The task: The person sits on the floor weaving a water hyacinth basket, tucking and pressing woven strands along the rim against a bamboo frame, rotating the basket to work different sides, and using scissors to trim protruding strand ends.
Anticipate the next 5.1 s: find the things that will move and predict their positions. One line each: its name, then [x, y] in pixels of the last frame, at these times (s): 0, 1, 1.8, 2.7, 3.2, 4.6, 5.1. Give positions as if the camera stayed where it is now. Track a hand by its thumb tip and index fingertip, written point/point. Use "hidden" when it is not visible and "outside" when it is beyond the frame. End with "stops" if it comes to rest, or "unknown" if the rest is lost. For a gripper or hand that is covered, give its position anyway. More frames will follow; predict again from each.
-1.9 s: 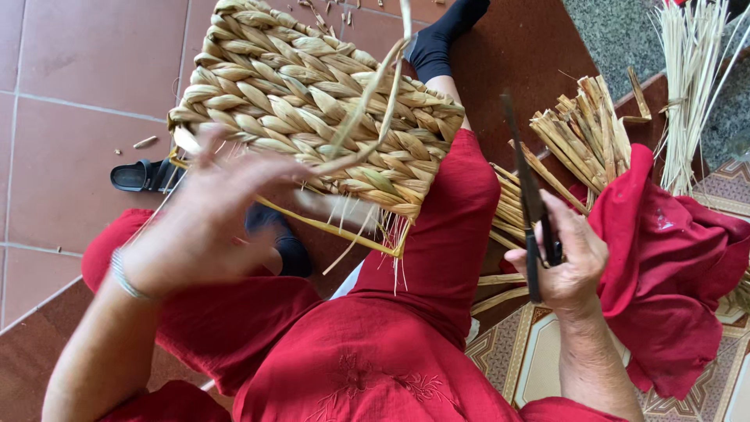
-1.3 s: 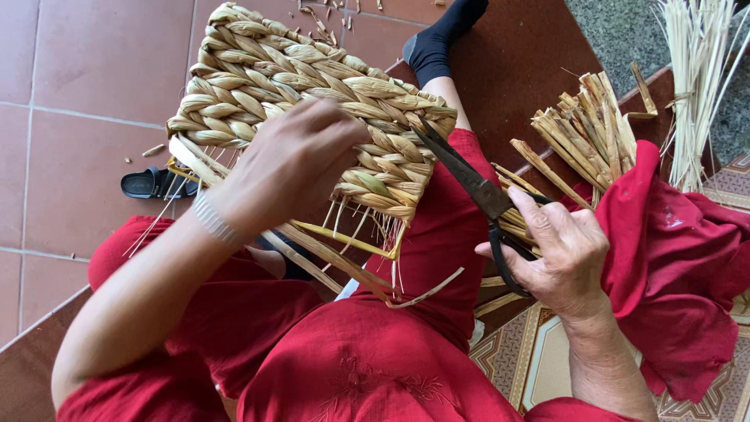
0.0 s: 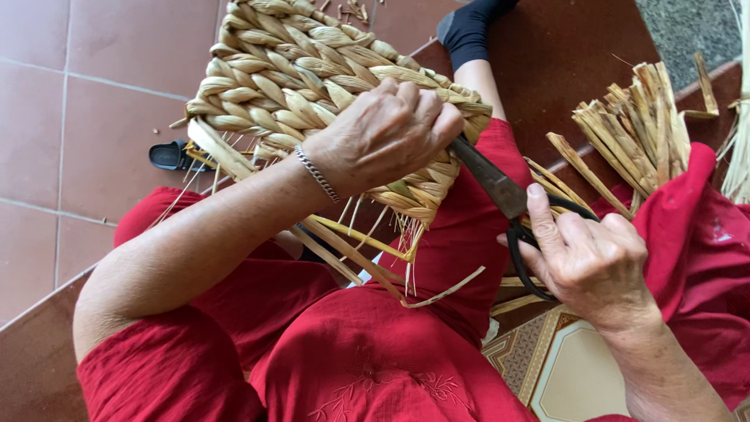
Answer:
woven water hyacinth basket: [328, 100] [355, 103] [340, 126] [327, 143] [331, 145] [321, 134] [321, 138]
large black-handled scissors: [507, 197] [508, 211] [485, 216] [501, 268] [487, 302] [499, 313] [502, 314]
left hand: [435, 129]/[432, 114] [165, 43]/[184, 12] [243, 163]/[243, 155] [424, 257]/[411, 254] [399, 261]/[409, 250] [392, 265]/[402, 245] [396, 255]/[404, 238]
right hand: [512, 236]/[534, 185] [511, 252]/[533, 193] [483, 257]/[505, 197] [475, 297]/[514, 265] [484, 354]/[496, 295] [517, 340]/[525, 357] [536, 340]/[504, 331]

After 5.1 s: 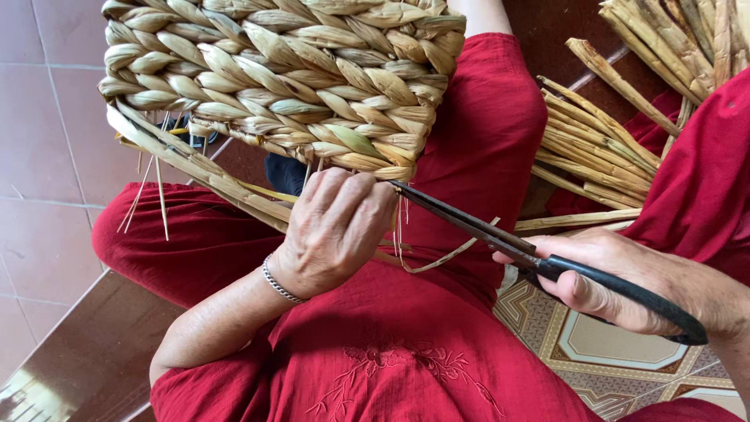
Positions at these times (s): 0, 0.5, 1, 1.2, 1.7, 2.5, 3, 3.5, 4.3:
woven water hyacinth basket: [281, 82] [280, 77] [290, 69] [294, 50] [310, 40] [312, 23] outside outside [272, 31]
large black-handled scissors: [516, 250] [511, 245] [518, 239] [523, 227] [537, 212] outside outside outside [436, 28]
left hand: [387, 203]/[388, 183] [391, 215]/[395, 194] [394, 210]/[391, 192] [404, 204]/[399, 184] [424, 186]/[414, 174] [142, 60]/[143, 42] [174, 56]/[169, 46] outside [227, 137]/[217, 112]
right hand: [551, 274]/[520, 267] [563, 256]/[522, 269] [553, 260]/[511, 253] [568, 239]/[506, 238] [573, 215]/[525, 231] outside outside outside [419, 69]/[421, 32]

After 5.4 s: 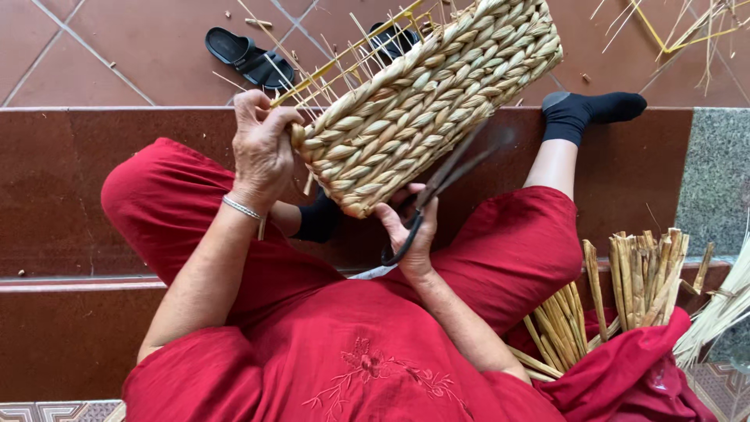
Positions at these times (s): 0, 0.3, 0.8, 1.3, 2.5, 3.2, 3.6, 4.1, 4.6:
woven water hyacinth basket: [422, 100] [414, 105] [398, 114] [391, 120] [416, 94] [490, 117] [453, 109] [462, 106] [461, 101]
large black-handled scissors: [427, 195] [404, 188] [578, 101] [565, 104] [605, 145] [408, 210] [315, 204] [575, 89] [547, 103]
left hand: [287, 123]/[300, 121] [263, 117]/[279, 107] [235, 135]/[228, 124] [231, 143]/[219, 155] [272, 134]/[271, 113] [366, 144]/[374, 151] [325, 132]/[334, 121] [365, 29]/outside [435, 9]/outside
right hand: [380, 207]/[407, 191] [372, 210]/[387, 192] [526, 104]/[579, 87] [515, 102]/[557, 89] [546, 149]/[596, 131] [443, 229]/[461, 201] [324, 233]/[344, 184] [515, 157]/[583, 76] [522, 160]/[575, 84]

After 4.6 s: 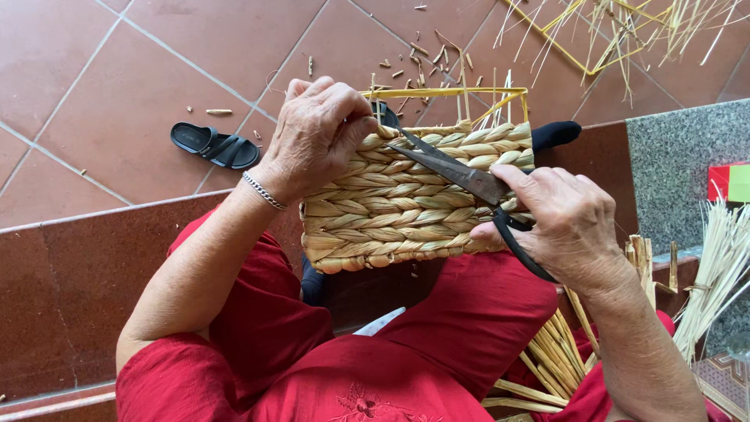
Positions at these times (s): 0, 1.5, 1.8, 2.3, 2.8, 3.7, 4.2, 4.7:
woven water hyacinth basket: [410, 193] [404, 212] [400, 216] [385, 209] [429, 170] [491, 76] [500, 79] [497, 89]
large black-handled scissors: [483, 185] [572, 209] [542, 232] [551, 257] [615, 216] [609, 93] [604, 102] [621, 159]
left hand: [373, 125]/[364, 117] [351, 162]/[328, 165] [330, 178]/[332, 159] [313, 281]/[294, 222] [327, 213]/[321, 159] [440, 116]/[425, 83] [462, 116]/[444, 74] [409, 138]/[411, 115]
right hand: [473, 235]/[501, 169] [547, 241]/[573, 200] [521, 262]/[541, 229] [532, 283]/[549, 246] [587, 215]/[607, 194] [572, 98]/[606, 80] [580, 85]/[605, 81] [605, 171]/[617, 154]

